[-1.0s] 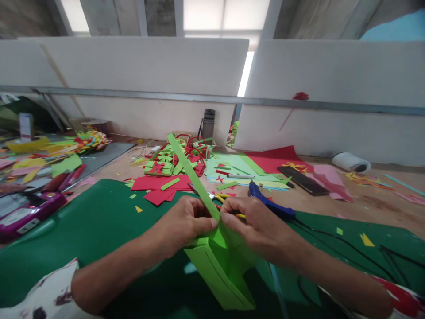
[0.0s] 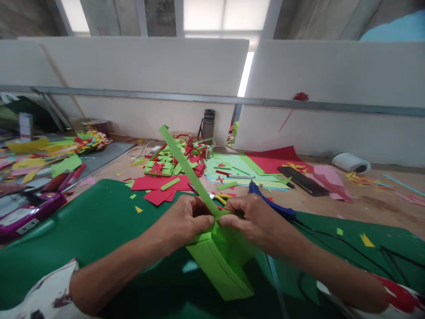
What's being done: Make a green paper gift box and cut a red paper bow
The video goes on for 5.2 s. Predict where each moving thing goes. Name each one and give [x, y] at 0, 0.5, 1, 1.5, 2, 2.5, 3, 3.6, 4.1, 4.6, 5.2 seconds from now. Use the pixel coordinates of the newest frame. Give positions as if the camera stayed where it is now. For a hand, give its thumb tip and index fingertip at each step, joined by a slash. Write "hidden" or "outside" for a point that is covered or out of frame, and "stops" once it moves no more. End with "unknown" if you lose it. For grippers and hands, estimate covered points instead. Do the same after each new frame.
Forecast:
green paper gift box with strip handle: [220, 256] [224, 267] [224, 269] [225, 264] [223, 266] [222, 249] [234, 270] [235, 287] [226, 237] [214, 217] [219, 238]
left hand: [221, 225]/[229, 220] [223, 226]/[229, 226] [225, 227]/[230, 226] [223, 221]/[225, 217] [223, 226]/[227, 223] [219, 216]/[222, 214] [232, 242]/[231, 240] [238, 265]/[230, 261] [215, 205]/[212, 206] [201, 195]/[202, 192] [216, 201]/[216, 196]
right hand: [223, 219]/[237, 227] [227, 226]/[240, 234] [223, 232]/[239, 233] [226, 210]/[223, 218] [222, 217]/[217, 226] [245, 181]/[247, 186] [238, 184]/[230, 182] [224, 206]/[210, 204] [240, 196]/[232, 198] [248, 209]/[239, 214] [236, 222]/[248, 230]

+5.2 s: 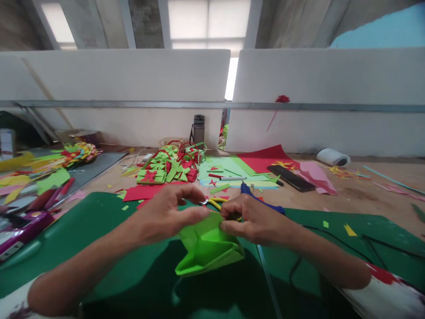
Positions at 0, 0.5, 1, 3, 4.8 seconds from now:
green paper gift box with strip handle: [208, 243] [212, 246] [208, 226] [209, 230] [210, 232]
blue hot glue gun: [255, 198] [255, 198] [254, 203] [258, 219] [262, 220]
left hand: [202, 207]/[203, 202] [215, 222]/[217, 229] [209, 206]/[208, 210] [208, 201]/[209, 216] [208, 203]/[207, 219]
right hand: [225, 225]/[236, 232] [223, 221]/[225, 224] [262, 212]/[258, 202] [254, 236]/[241, 226] [256, 237]/[248, 227]

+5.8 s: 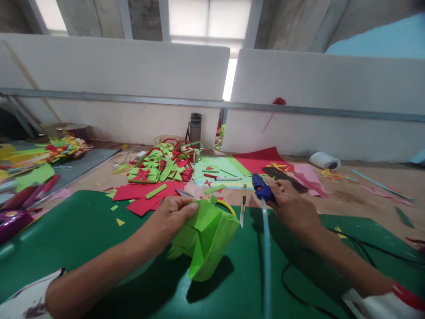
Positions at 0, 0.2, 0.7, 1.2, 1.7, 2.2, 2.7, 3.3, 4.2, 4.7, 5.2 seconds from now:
green paper gift box with strip handle: [207, 237] [209, 238] [211, 248] [212, 251] [217, 255] [219, 252] [216, 250] [218, 253] stops
blue hot glue gun: [263, 190] [262, 203] hidden hidden hidden hidden [299, 219] stops
left hand: [205, 205]/[204, 217] [207, 210]/[206, 221] [212, 217]/[208, 228] [212, 220]/[209, 231] [217, 222]/[214, 231] [218, 221]/[215, 232] [215, 221]/[213, 229] [212, 222]/[212, 231] [216, 218]/[215, 233] [217, 219]/[216, 233] [214, 219]/[218, 228]
right hand: [271, 196]/[265, 179] [270, 211]/[262, 195] [223, 202]/[222, 215] [218, 201]/[209, 207] [220, 212]/[210, 213] [224, 209]/[213, 212] [227, 215]/[220, 221] [224, 213]/[223, 230] [230, 219]/[215, 227] [223, 218]/[219, 228] [221, 216]/[224, 228]

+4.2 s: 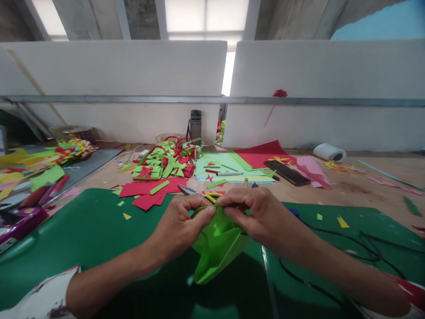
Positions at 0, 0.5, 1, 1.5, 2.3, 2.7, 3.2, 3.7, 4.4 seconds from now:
green paper gift box with strip handle: [217, 243] [217, 243] [217, 241] [210, 235] [212, 216] [219, 207] [218, 209] [215, 209] [222, 197]
left hand: [215, 207]/[215, 222] [216, 208]/[215, 222] [213, 209]/[218, 218] [206, 202]/[209, 208] [210, 188]/[213, 194] [218, 181]/[218, 188] [216, 181]/[217, 188] [217, 182]/[217, 188] [181, 169]/[194, 177]
right hand: [228, 209]/[215, 216] [223, 208]/[218, 218] [221, 206]/[224, 217] [215, 201]/[219, 211] [221, 191]/[224, 199] [229, 184]/[233, 193] [225, 181]/[232, 193] [226, 190]/[229, 194] [238, 187]/[240, 192]

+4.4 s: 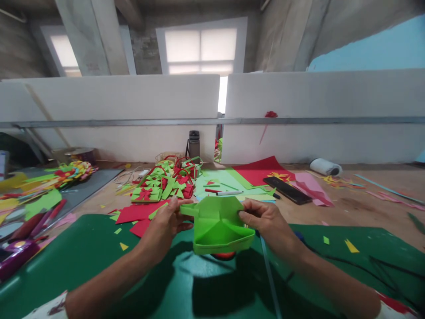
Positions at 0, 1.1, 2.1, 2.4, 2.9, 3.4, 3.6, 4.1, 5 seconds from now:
green paper gift box with strip handle: [221, 225] [215, 234] [210, 231] [210, 229] [219, 244] [220, 243] stops
left hand: [179, 195]/[193, 202] [194, 219]/[201, 219] [200, 213]/[198, 208] [200, 212]/[198, 207] [220, 230]/[224, 231] [211, 226]/[212, 226] [212, 227]/[221, 224] [215, 227]/[223, 224] [215, 229]/[222, 233]
right hand: [237, 214]/[240, 219] [238, 226]/[239, 231] [238, 228]/[233, 235] [234, 227]/[231, 223] [223, 223]/[216, 227] [225, 226]/[220, 231] stops

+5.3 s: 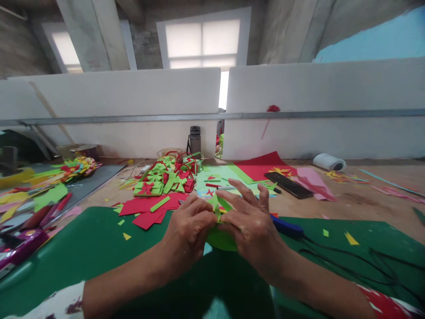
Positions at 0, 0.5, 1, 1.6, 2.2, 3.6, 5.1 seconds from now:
green paper gift box with strip handle: [220, 229] [219, 228] [219, 229] [220, 226] [218, 227] [218, 226] [213, 217]
left hand: [215, 218]/[218, 229] [213, 217]/[217, 224] [214, 222]/[219, 234] [216, 221]/[223, 228] [213, 220]/[221, 227] [210, 221]/[217, 229] [197, 210]/[194, 210]
right hand: [220, 213]/[222, 225] [225, 213]/[219, 224] [226, 220]/[217, 226] [227, 216]/[219, 224] [227, 214]/[221, 225] [226, 219]/[215, 224] [234, 208]/[231, 211]

